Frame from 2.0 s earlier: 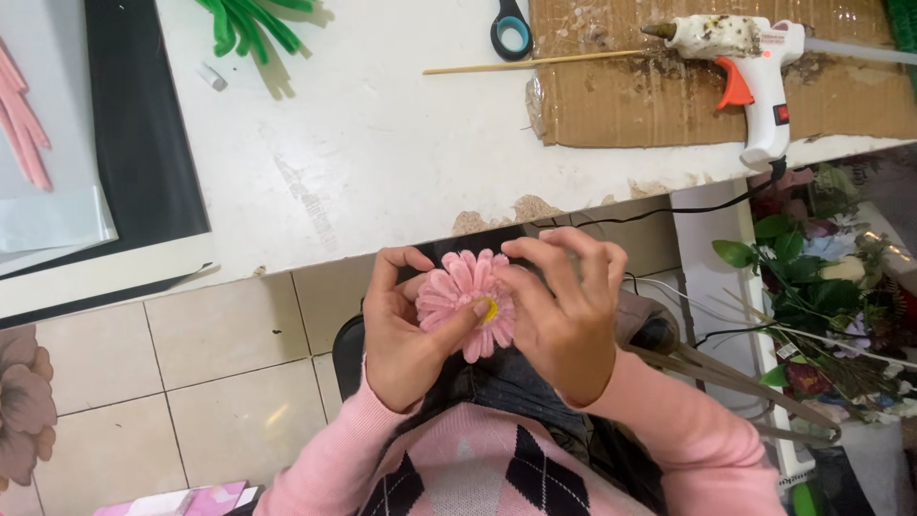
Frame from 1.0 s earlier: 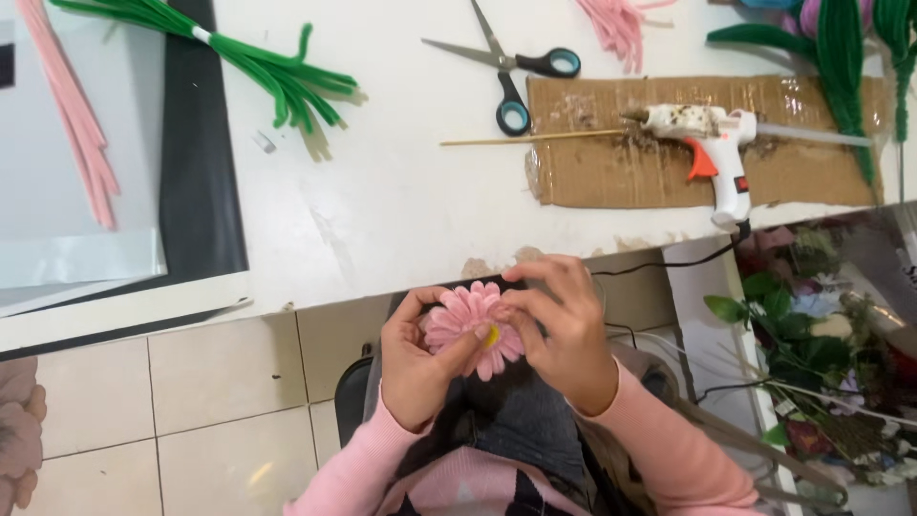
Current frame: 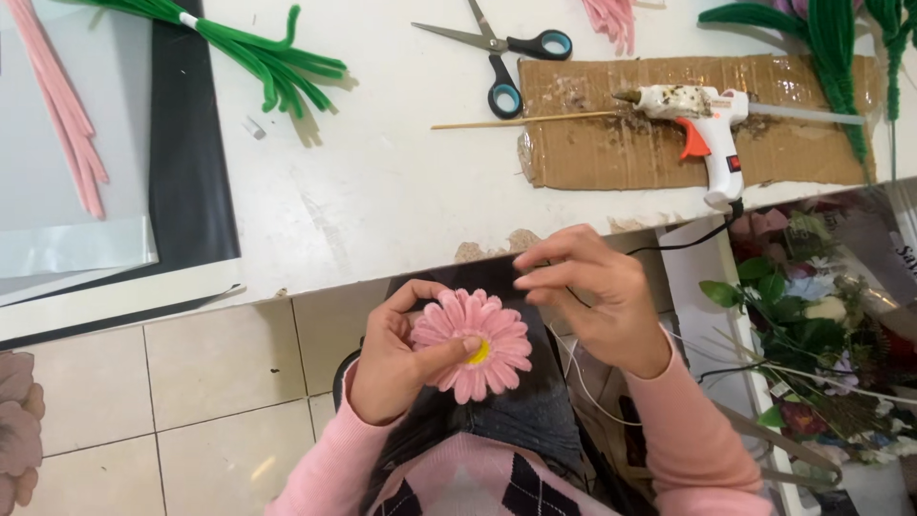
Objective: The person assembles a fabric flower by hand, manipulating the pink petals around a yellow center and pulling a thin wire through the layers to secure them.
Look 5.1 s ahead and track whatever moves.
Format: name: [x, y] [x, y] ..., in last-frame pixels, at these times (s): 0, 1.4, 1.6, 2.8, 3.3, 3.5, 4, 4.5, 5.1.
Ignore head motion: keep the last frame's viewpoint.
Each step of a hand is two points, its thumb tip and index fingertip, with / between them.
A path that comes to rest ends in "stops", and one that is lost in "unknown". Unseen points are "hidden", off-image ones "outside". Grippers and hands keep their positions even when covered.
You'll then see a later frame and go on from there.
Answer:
pink pipe-cleaner flower with yellow center: [471, 345] [471, 363] [474, 367] [475, 332] [473, 327] [472, 326] [478, 327] [473, 310] [486, 299]
left hand: [476, 343]/[452, 305] [482, 360]/[476, 291] [485, 365]/[481, 290] [485, 337]/[470, 273] [489, 325]/[464, 271] [486, 328]/[461, 274] [491, 328]/[471, 274] [479, 316]/[449, 268] [473, 297]/[465, 268]
right hand: [527, 289]/[520, 286] [503, 329]/[488, 325] [501, 330]/[493, 332] [471, 299]/[482, 301] [473, 299]/[483, 282] [476, 305]/[490, 295] [476, 294]/[489, 298] [544, 259]/[510, 255] [500, 295]/[501, 270]

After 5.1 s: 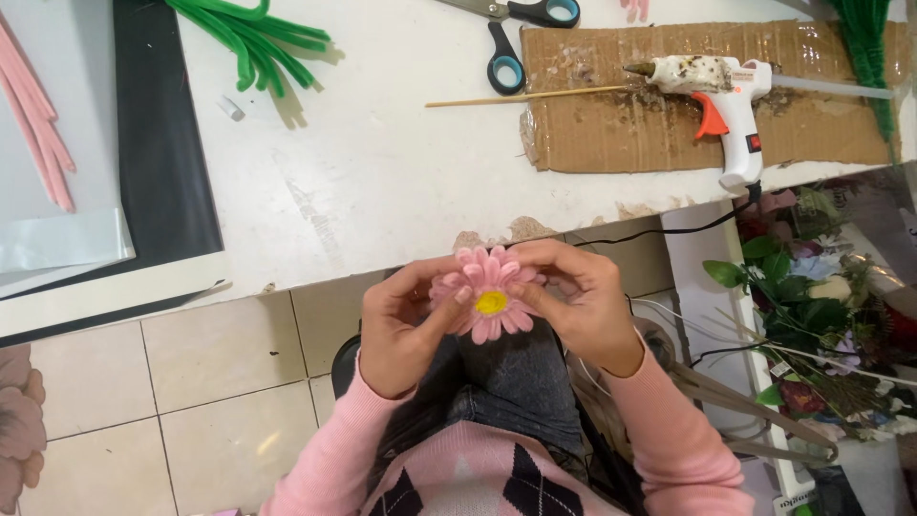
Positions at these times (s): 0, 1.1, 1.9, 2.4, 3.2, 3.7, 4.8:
pink pipe-cleaner flower with yellow center: [487, 294] [467, 299] [465, 300] [466, 309] [469, 305] [464, 300] [466, 289]
left hand: [473, 291]/[464, 261] [464, 299]/[449, 250] [476, 304]/[443, 255] [476, 315]/[446, 255] [488, 312]/[447, 255] [479, 306]/[433, 252] [482, 294]/[425, 252]
right hand: [502, 288]/[503, 263] [556, 253]/[542, 256] [510, 290]/[513, 290] [512, 294]/[516, 308] [504, 304]/[511, 302] [516, 295]/[516, 306] [506, 287]/[508, 292]

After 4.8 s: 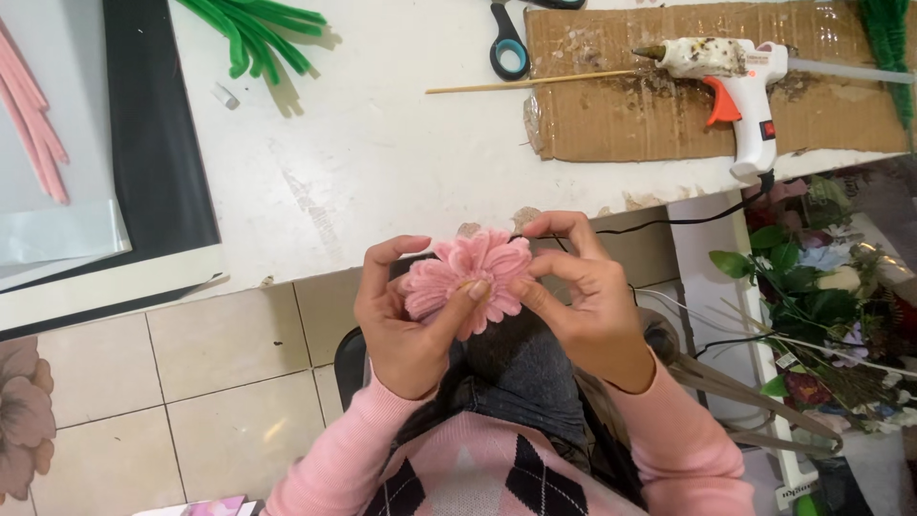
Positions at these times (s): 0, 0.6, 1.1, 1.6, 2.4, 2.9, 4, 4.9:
pink pipe-cleaner flower with yellow center: [468, 282] [467, 280] [471, 275] [468, 275] [469, 270] [466, 266] [457, 267] [476, 278]
left hand: [485, 287]/[426, 245] [474, 287]/[402, 252] [482, 282]/[410, 253] [468, 280]/[396, 247] [479, 277]/[403, 260] [464, 263]/[394, 241] [464, 264]/[383, 259] [472, 292]/[411, 247]
right hand: [509, 281]/[511, 285] [523, 290]/[527, 295] [520, 282]/[522, 282] [523, 291]/[524, 295] [498, 285]/[506, 285] [509, 292]/[519, 299] [524, 275]/[526, 281] [529, 261]/[525, 269]

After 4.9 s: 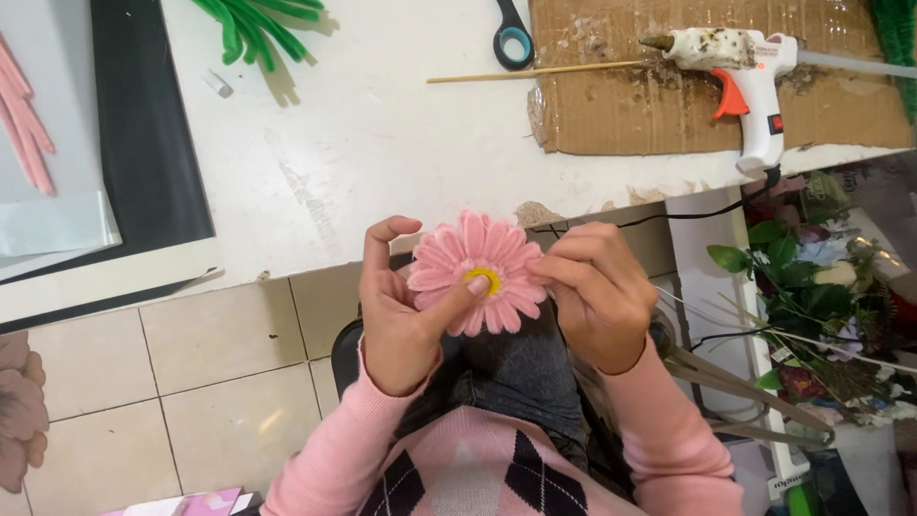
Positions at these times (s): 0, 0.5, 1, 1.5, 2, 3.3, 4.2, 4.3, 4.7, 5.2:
pink pipe-cleaner flower with yellow center: [477, 274] [473, 273] [476, 275] [472, 273] [452, 275] [476, 273] [464, 261] [470, 269] [476, 280] [480, 281]
left hand: [473, 289]/[410, 242] [468, 287]/[404, 242] [475, 287]/[414, 241] [470, 284]/[399, 242] [453, 279]/[373, 237] [474, 290]/[400, 236] [469, 278]/[398, 243] [479, 291]/[409, 246] [495, 304]/[426, 250] [491, 310]/[430, 254]
right hand: [532, 257]/[528, 265] [545, 272]/[549, 267] [523, 266]/[522, 274] [538, 264]/[525, 269] [588, 284]/[576, 282] [524, 285]/[534, 297] [521, 276]/[524, 267] [527, 271]/[526, 266] [525, 274]/[538, 256] [526, 261]/[538, 255]

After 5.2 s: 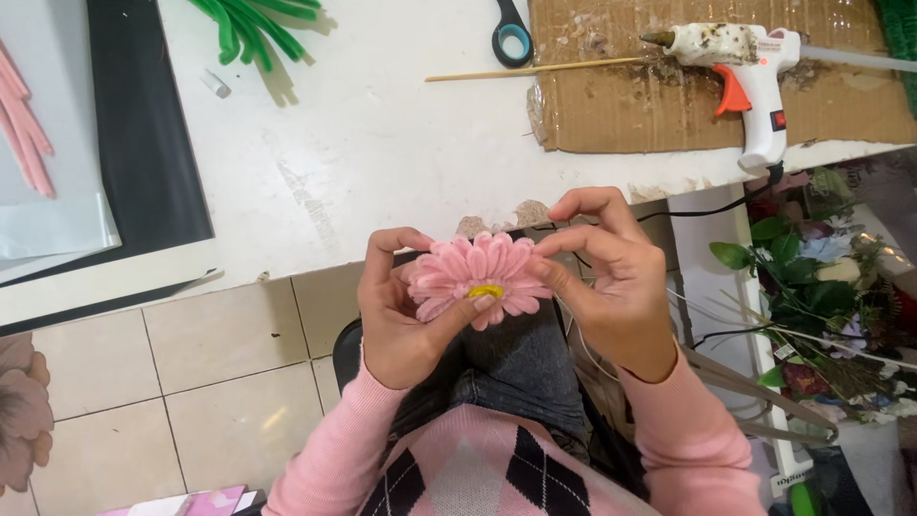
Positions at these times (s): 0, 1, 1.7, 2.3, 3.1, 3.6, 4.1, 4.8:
left hand: [491, 309]/[430, 253] [488, 286]/[422, 251] [495, 292]/[433, 249] [497, 301]/[433, 248] [489, 287]/[423, 233] [478, 293]/[408, 238] [483, 308]/[412, 246] [478, 295]/[417, 239]
right hand: [527, 260]/[538, 253] [540, 238]/[541, 238] [513, 254]/[522, 231] [520, 240]/[526, 246] [507, 235]/[519, 232] [514, 236]/[522, 237] [480, 272]/[492, 242] [493, 239]/[509, 256]

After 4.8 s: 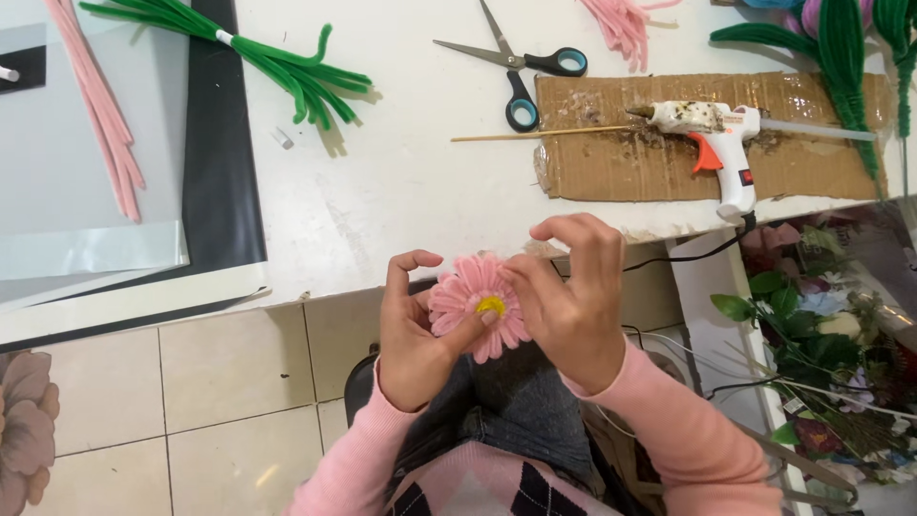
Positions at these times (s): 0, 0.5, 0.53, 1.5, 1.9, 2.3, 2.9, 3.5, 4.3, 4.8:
pink pipe-cleaner flower with yellow center: [481, 305] [484, 313] [484, 313] [482, 308] [481, 311] [483, 320] [488, 317] [491, 329] [491, 305] [489, 321]
left hand: [489, 317]/[437, 268] [495, 327]/[445, 264] [495, 327]/[446, 264] [484, 320]/[446, 268] [491, 324]/[452, 270] [493, 333]/[462, 272] [493, 326]/[455, 267] [499, 337]/[469, 275] [488, 299]/[476, 271] [483, 294]/[475, 285]
right hand: [504, 262]/[517, 278] [496, 284]/[496, 269] [495, 284]/[497, 271] [530, 254]/[524, 254] [489, 284]/[500, 269] [492, 290]/[502, 282] [495, 268]/[506, 282] [485, 277]/[501, 285] [497, 315]/[506, 278] [492, 301]/[490, 291]

